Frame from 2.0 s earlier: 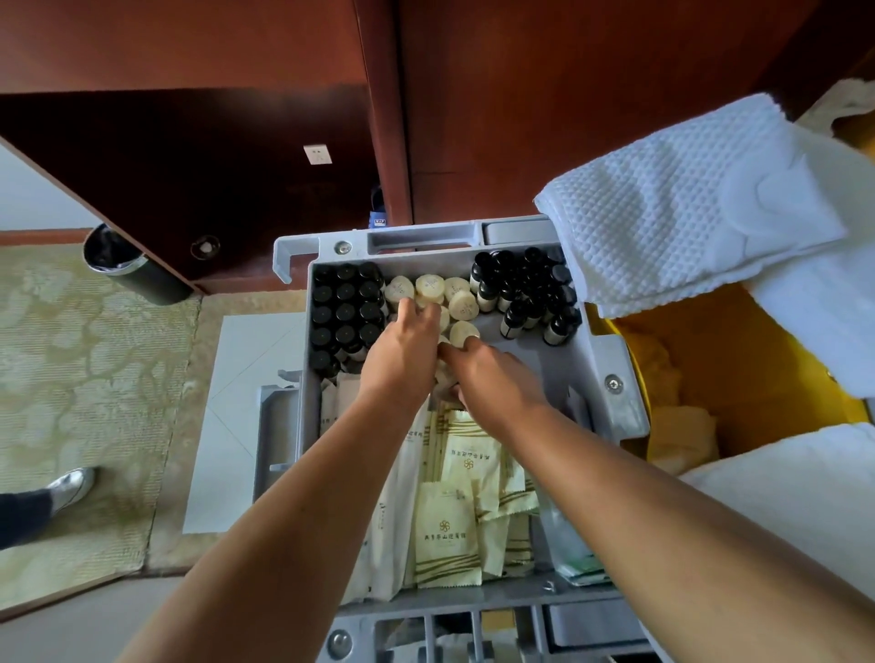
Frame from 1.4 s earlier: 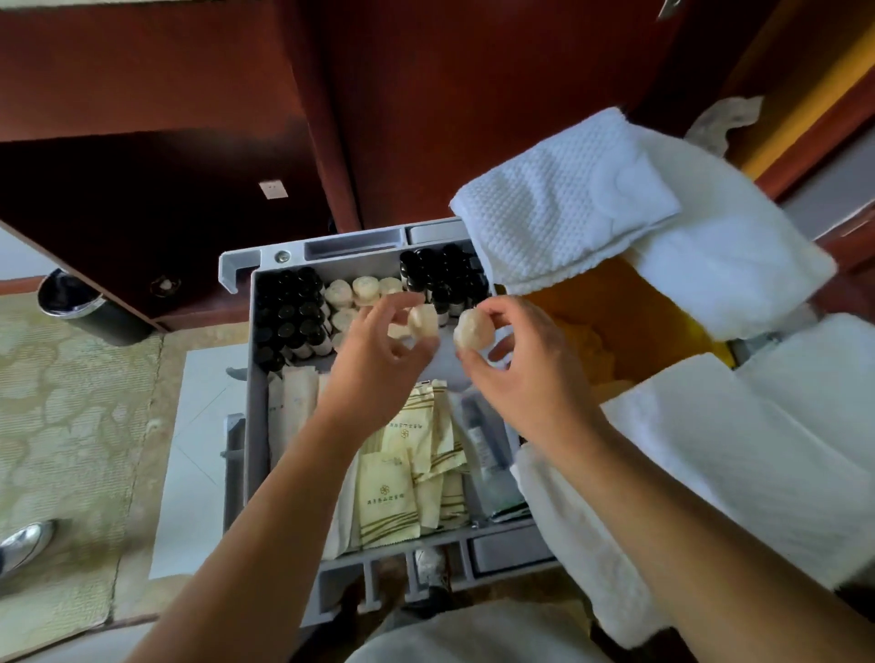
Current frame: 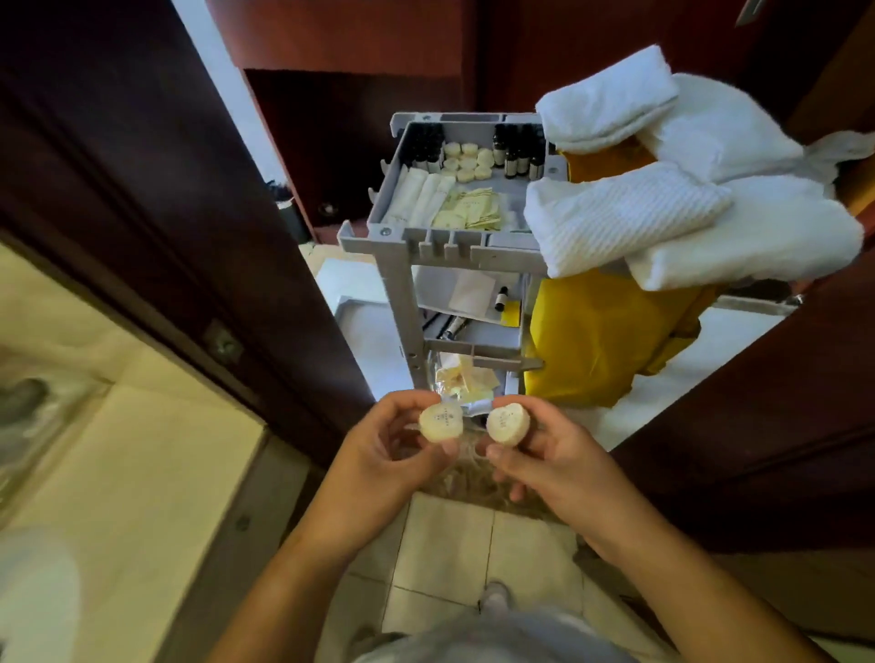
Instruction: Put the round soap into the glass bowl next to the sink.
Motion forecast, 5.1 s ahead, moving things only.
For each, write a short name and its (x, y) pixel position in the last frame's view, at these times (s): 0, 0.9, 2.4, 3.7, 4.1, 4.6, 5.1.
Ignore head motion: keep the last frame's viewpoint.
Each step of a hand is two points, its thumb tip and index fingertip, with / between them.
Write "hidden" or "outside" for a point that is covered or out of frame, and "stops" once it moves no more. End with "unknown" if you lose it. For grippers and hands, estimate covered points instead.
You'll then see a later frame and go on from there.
round wrapped soap: (440, 422) outside outside outside outside stops
round wrapped soap: (507, 424) outside outside outside outside stops
left hand: (454, 447)/(445, 405) outside outside outside outside outside outside
right hand: (487, 451)/(490, 404) outside outside outside outside outside outside

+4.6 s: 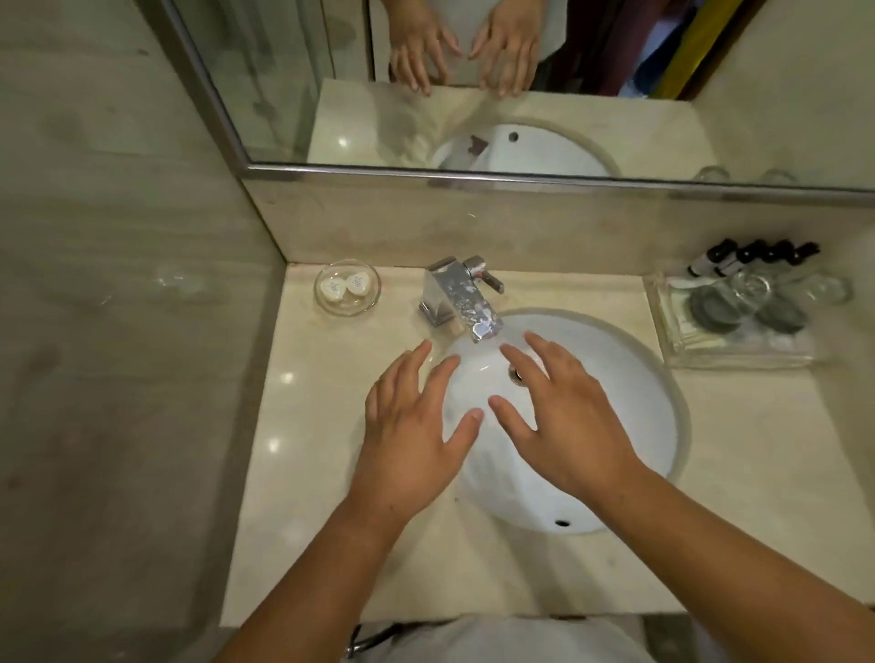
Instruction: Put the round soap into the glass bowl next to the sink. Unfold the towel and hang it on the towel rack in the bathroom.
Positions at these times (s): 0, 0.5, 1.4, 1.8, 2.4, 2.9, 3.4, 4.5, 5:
left hand: (477, 407)/(455, 356) (642, 511)/(614, 439) outside outside outside outside outside unknown
right hand: (494, 398)/(506, 349) (691, 516)/(695, 453) outside outside outside outside outside unknown

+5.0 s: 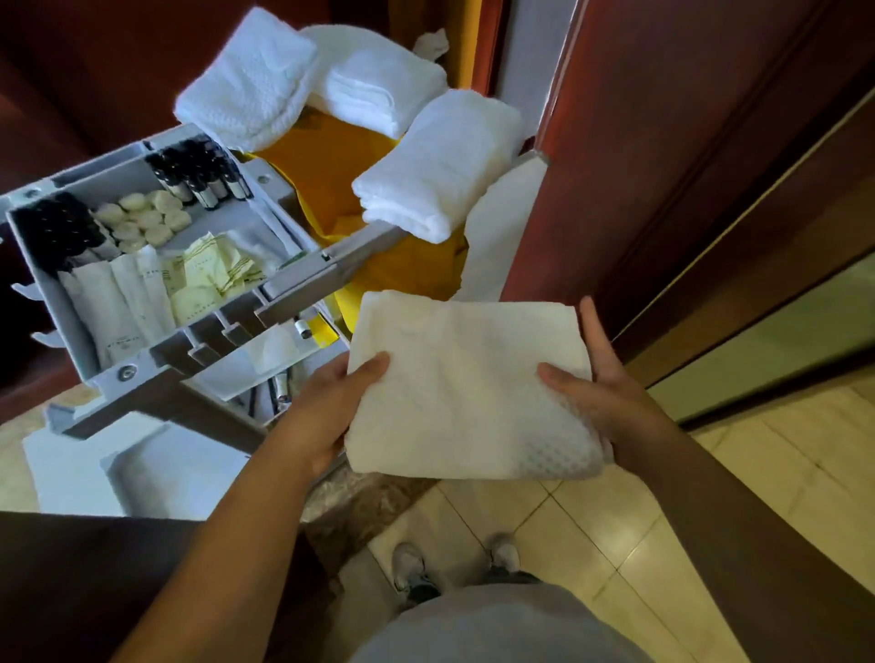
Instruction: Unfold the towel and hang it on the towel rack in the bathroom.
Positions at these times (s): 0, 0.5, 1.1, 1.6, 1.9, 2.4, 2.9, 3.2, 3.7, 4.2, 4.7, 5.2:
white waffle-textured towel: (472, 388) (660, 496) outside outside outside outside outside outside outside outside hidden hidden
left hand: (385, 348)/(387, 349) (593, 439)/(572, 384) outside outside outside outside outside outside outside outside unknown
right hand: (538, 361)/(586, 297) (780, 502)/(841, 444) outside outside outside outside outside outside unknown

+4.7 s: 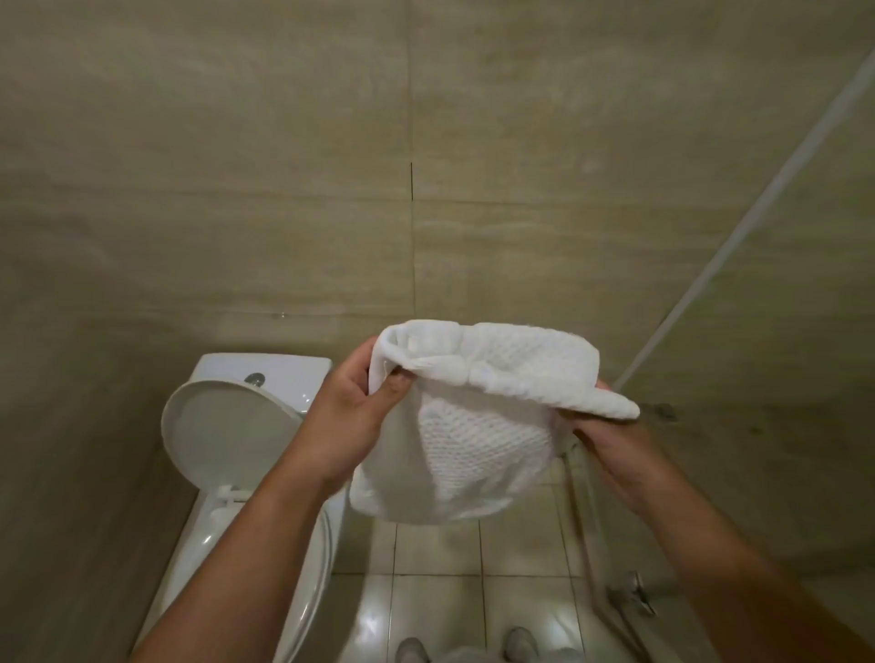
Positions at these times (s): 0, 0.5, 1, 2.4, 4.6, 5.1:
white waffle-textured towel: (479, 417) (553, 293) outside outside outside outside
left hand: (411, 366)/(417, 333) (453, 188)/(465, 147) outside outside unknown
right hand: (548, 388)/(543, 370) (694, 167)/(671, 173) outside outside outside outside

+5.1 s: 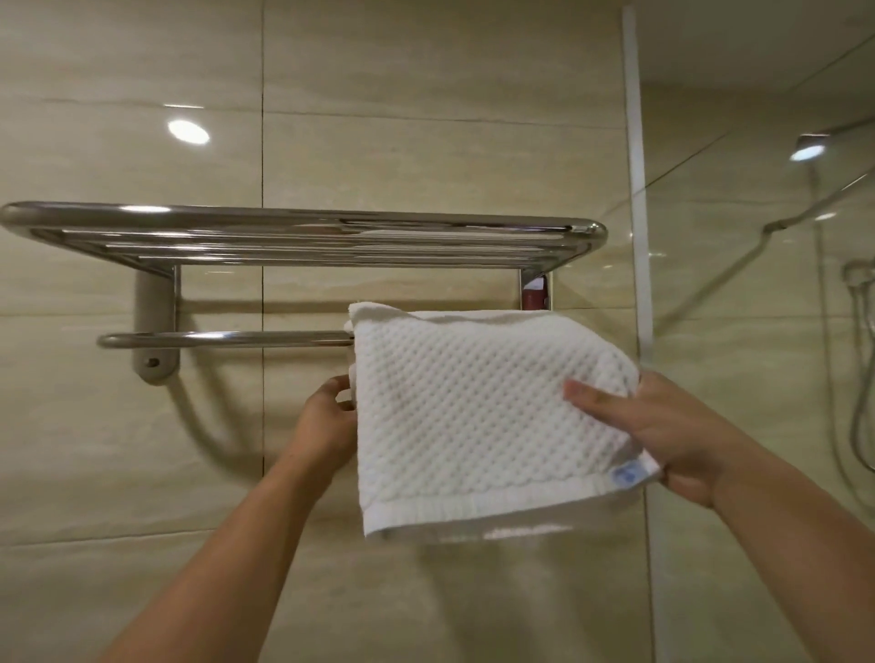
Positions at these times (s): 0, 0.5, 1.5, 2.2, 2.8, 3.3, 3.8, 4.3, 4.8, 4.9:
white waffle-textured towel: (492, 417) (475, 383) (460, 389) (457, 392) (453, 393) (460, 388) (460, 388) hidden hidden hidden
left hand: (379, 402)/(365, 383) (396, 473)/(378, 457) (377, 481)/(373, 458) (387, 463)/(377, 457) (382, 462)/(372, 460) (333, 539)/(294, 488) outside unknown
right hand: (564, 392)/(557, 386) (512, 338)/(517, 344) (521, 428)/(525, 439) (528, 445)/(525, 448) (530, 471)/(533, 470) (460, 534)/(480, 505) outside/(103, 633) unknown

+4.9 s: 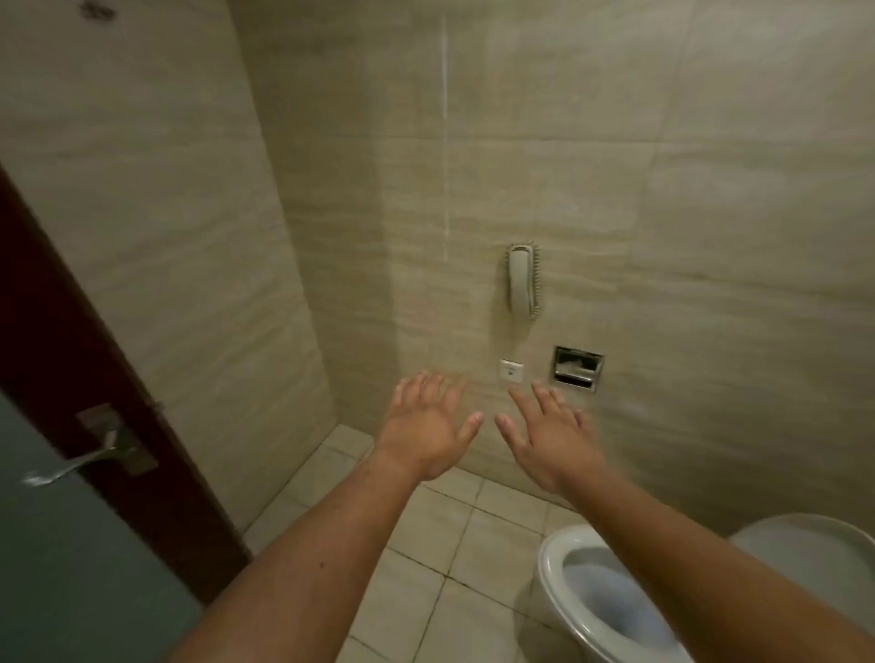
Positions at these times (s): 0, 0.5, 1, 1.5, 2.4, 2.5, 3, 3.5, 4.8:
left hand: (477, 411)/(460, 373) (143, 490)/(128, 448) outside outside outside outside outside outside outside
right hand: (499, 411)/(512, 381) (156, 474)/(180, 421) outside outside outside outside outside outside outside

